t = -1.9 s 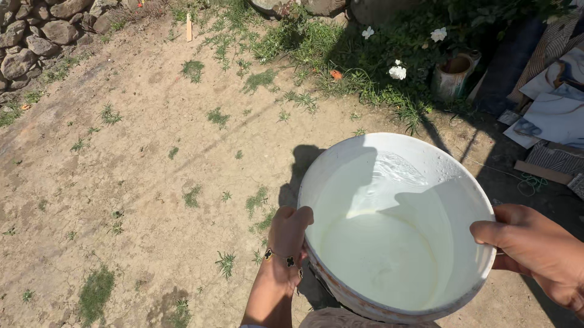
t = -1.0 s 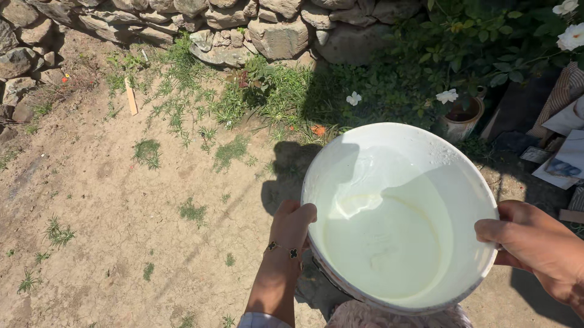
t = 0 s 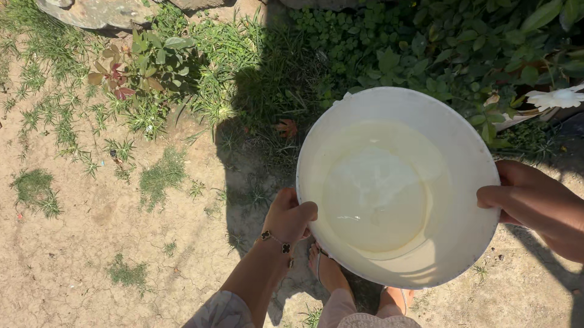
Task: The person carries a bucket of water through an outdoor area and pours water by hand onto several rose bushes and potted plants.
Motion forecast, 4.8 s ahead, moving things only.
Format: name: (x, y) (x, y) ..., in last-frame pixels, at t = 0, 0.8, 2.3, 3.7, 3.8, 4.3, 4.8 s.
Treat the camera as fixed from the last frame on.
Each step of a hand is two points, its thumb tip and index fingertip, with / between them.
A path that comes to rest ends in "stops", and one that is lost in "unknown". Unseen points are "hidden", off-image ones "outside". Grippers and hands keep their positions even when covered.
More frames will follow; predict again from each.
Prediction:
white plastic bucket: (397, 188) (376, 150) (380, 143) stops
left hand: (313, 211)/(309, 202) (329, 175)/(325, 165) (360, 151)/(364, 145) (443, 64)/(442, 54) (419, 93)/(422, 83) (384, 162)/(381, 157) (372, 190)/(367, 180)
right hand: (478, 202)/(480, 187) (426, 157)/(428, 144) (390, 147)/(378, 147) (496, 59)/(484, 52) (465, 84)/(459, 77) (382, 195)/(384, 159) (374, 215)/(368, 200)

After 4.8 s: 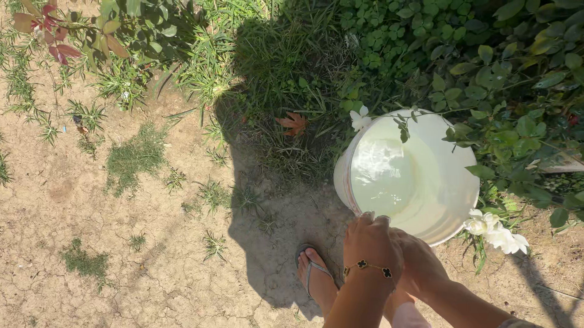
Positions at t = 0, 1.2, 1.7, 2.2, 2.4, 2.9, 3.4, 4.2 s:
left hand: (389, 237)/(383, 220) (361, 178)/(344, 179) (423, 138)/(432, 132) outside outside (374, 183)/(378, 173) (380, 176)/(386, 167) outside
right hand: (381, 258)/(376, 236) (413, 178)/(423, 178) (468, 148)/(460, 135) outside outside (411, 183)/(400, 179) (411, 179)/(395, 172) outside

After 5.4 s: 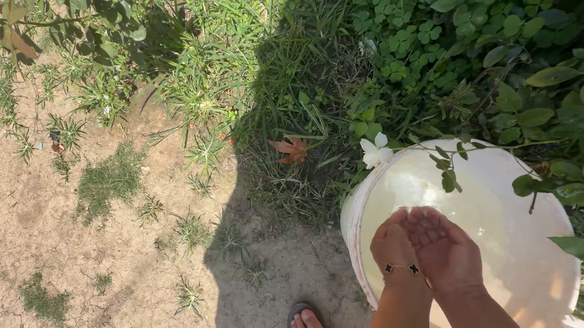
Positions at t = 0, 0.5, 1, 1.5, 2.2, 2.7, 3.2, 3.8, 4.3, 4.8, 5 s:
left hand: (401, 223)/(408, 215) (567, 145)/outside outside outside (387, 232)/(379, 227) (477, 201)/(492, 180) outside (528, 187)/(534, 170) (392, 227)/(385, 215) (472, 190)/(489, 171) outside
right hand: (446, 219)/(430, 214) outside outside outside (452, 234)/(444, 227) (551, 185)/(539, 186) outside outside (457, 232)/(455, 221) (558, 181)/(543, 184) outside

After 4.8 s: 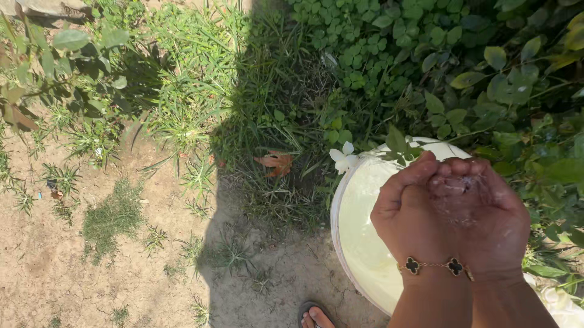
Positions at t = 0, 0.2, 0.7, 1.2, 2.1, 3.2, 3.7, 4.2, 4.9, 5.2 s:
white plastic bucket: (411, 228) (411, 228) (411, 228) (411, 228) (434, 224) (153, 206) (183, 211) (141, 190) stops
left hand: (420, 184)/(429, 167) (575, 108)/outside outside (443, 236)/(433, 216) (384, 239)/(354, 224) (155, 257)/(153, 258) (191, 271)/(190, 272) (144, 228)/(146, 217) (110, 182)/(99, 172) (16, 122)/outside
right hand: (487, 166)/(475, 171) outside outside (447, 220)/(432, 206) (394, 267)/(394, 252) (186, 270)/(179, 258) (227, 272)/(226, 264) (193, 190)/(201, 190) (154, 148)/(140, 156) (59, 83)/(44, 87)

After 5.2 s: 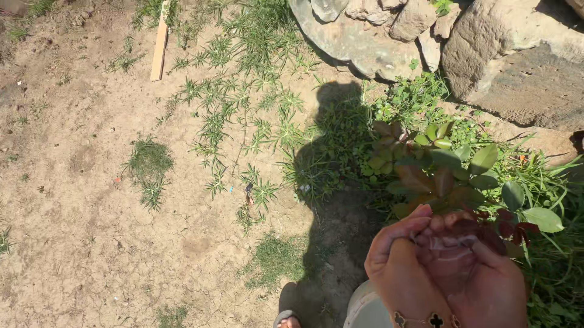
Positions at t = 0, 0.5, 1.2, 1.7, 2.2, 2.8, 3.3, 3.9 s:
left hand: (412, 238)/(417, 222) (432, 144)/(440, 125) (381, 210)/(378, 196) (418, 312)/(421, 296) outside/(407, 326) (410, 306)/(412, 299) (483, 276)/(496, 273) (439, 178)/(457, 168)
right hand: (473, 228)/(452, 220) (499, 136)/(473, 130) (501, 229)/(500, 208) outside outside outside (546, 327)/(525, 322) (505, 187)/(470, 168)

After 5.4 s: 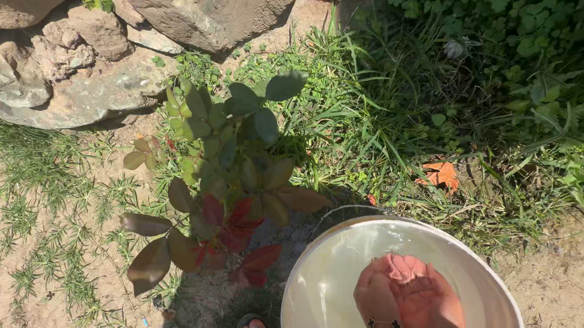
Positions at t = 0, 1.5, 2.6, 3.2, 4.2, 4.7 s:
left hand: (394, 269)/(390, 255) (323, 182)/(337, 149) (373, 275)/(374, 259) (259, 141)/(277, 93) (273, 181)/(274, 143) (393, 281)/(395, 256)
right hand: (437, 265)/(413, 260) (410, 173)/(380, 170) (419, 264)/(403, 263) (347, 100)/(305, 101) (327, 139)/(313, 120) (430, 278)/(424, 267)

